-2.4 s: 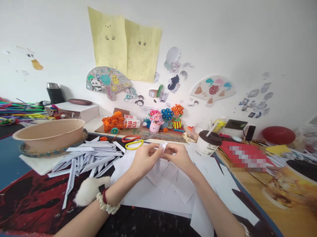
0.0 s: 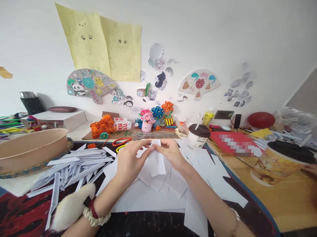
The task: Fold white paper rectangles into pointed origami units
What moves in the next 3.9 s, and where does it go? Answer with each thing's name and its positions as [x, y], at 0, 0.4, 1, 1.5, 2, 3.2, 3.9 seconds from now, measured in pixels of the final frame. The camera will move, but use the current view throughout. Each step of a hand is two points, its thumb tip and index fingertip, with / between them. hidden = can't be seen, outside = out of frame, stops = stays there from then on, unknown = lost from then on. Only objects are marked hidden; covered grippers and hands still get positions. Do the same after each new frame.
left hand: [151, 147]/[150, 144] [149, 147]/[148, 150] stops
right hand: [152, 145]/[151, 148] [150, 147]/[149, 150] [151, 146]/[146, 146] [149, 152]/[149, 153] stops

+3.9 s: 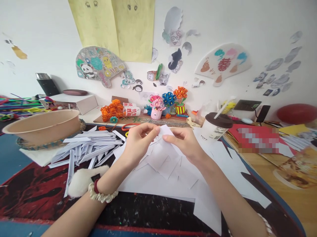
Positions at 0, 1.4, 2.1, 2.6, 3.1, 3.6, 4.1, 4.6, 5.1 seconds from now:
small white folded paper: [168, 138] [171, 144] [168, 148] [170, 146] [164, 119] [164, 118] [165, 119] [166, 122] [164, 121]
left hand: [160, 129]/[160, 134] [161, 130]/[155, 141] [159, 131]/[155, 141] [158, 129]/[154, 141] [154, 124]/[152, 128] [166, 133]/[163, 138] [168, 136]/[168, 140] [161, 136]/[164, 138] [163, 134]/[161, 130]
right hand: [163, 136]/[159, 138] [167, 131]/[173, 145] [162, 139]/[161, 144] [162, 138]/[162, 143] [167, 127]/[171, 119] [168, 126]/[167, 132] [166, 130]/[168, 137] [168, 133]/[172, 141] [166, 134]/[165, 140]

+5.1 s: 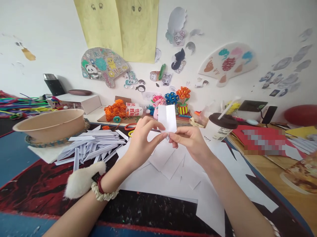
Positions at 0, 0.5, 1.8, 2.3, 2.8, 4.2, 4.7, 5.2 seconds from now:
small white folded paper: [167, 121] [168, 121] [173, 124] [174, 123] [177, 121] [174, 126] [167, 142] [166, 141]
left hand: [166, 133]/[163, 130] [164, 129]/[160, 136] [163, 130]/[161, 139] [169, 136]/[164, 145] [172, 137]/[170, 148] [164, 130]/[159, 143] [162, 131]/[159, 136] [156, 133]/[165, 130]
right hand: [169, 134]/[168, 139] [167, 135]/[163, 134] [167, 137]/[165, 139] [169, 136]/[167, 139] [170, 134]/[170, 138] [164, 138]/[165, 141] [167, 132]/[163, 135] [167, 131]/[166, 139]

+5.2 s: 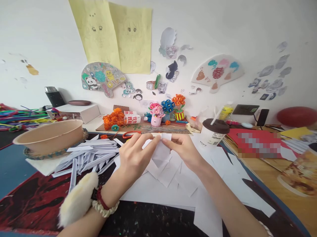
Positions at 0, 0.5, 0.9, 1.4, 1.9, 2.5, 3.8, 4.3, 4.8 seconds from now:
left hand: [152, 141]/[160, 138] [154, 145]/[164, 141] [159, 141]/[158, 144] [157, 139]/[157, 144] [157, 140]/[157, 144] [158, 138]/[158, 143] [158, 137]/[157, 144] [158, 138]/[157, 145] [159, 141]/[152, 151]
right hand: [162, 139]/[162, 146] [164, 138]/[164, 147] [162, 140]/[166, 149] [161, 143]/[156, 139] [161, 143]/[157, 140] [160, 146]/[158, 148] [159, 148]/[159, 151] [159, 147]/[160, 150] [160, 146]/[158, 146]

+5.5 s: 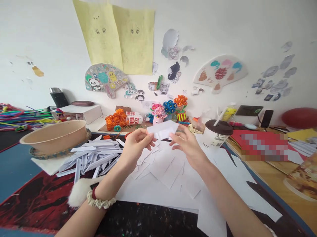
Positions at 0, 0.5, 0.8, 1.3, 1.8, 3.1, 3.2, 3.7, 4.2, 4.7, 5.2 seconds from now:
small white folded paper: [163, 130] [164, 130] [167, 131] [170, 133] [165, 131] [166, 130] stops
left hand: [157, 134]/[152, 139] [166, 143]/[161, 146] [167, 144]/[163, 147] [157, 144]/[165, 143] [161, 143]/[162, 146] [166, 141]/[163, 142] [166, 142]/[163, 142] [166, 142]/[165, 142] [166, 143]/[164, 141] [164, 140]/[164, 144] [166, 142]/[163, 152]
right hand: [170, 134]/[173, 126] [167, 137]/[167, 141] [165, 140]/[166, 147] [168, 140]/[173, 151] [166, 140]/[166, 145] [164, 142]/[162, 142] [164, 142]/[162, 142] [165, 142]/[162, 141] [165, 143]/[163, 142] [165, 142]/[164, 143] [167, 142]/[168, 146]

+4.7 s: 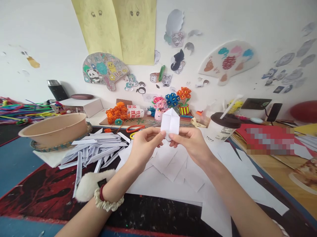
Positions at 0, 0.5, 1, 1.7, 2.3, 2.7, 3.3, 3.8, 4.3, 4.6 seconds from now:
small white folded paper: [170, 123] [171, 123] [172, 122] [176, 121] [171, 124] [173, 133] [169, 146] [169, 153] [171, 154] [172, 155]
left hand: [168, 133]/[167, 137] [169, 135]/[166, 146] [174, 137]/[167, 146] [173, 136]/[170, 144] [165, 131]/[162, 138] [164, 134]/[160, 142] [161, 144]/[160, 145] [161, 149]/[162, 150] [163, 148]/[167, 150] [164, 149]/[169, 152]
right hand: [169, 135]/[167, 136] [170, 135]/[172, 139] [171, 133]/[173, 139] [172, 131]/[173, 136] [168, 134]/[166, 137] [175, 126]/[173, 130] [172, 150]/[177, 152] [176, 153]/[176, 151] [178, 151]/[175, 151] [180, 150]/[177, 154]

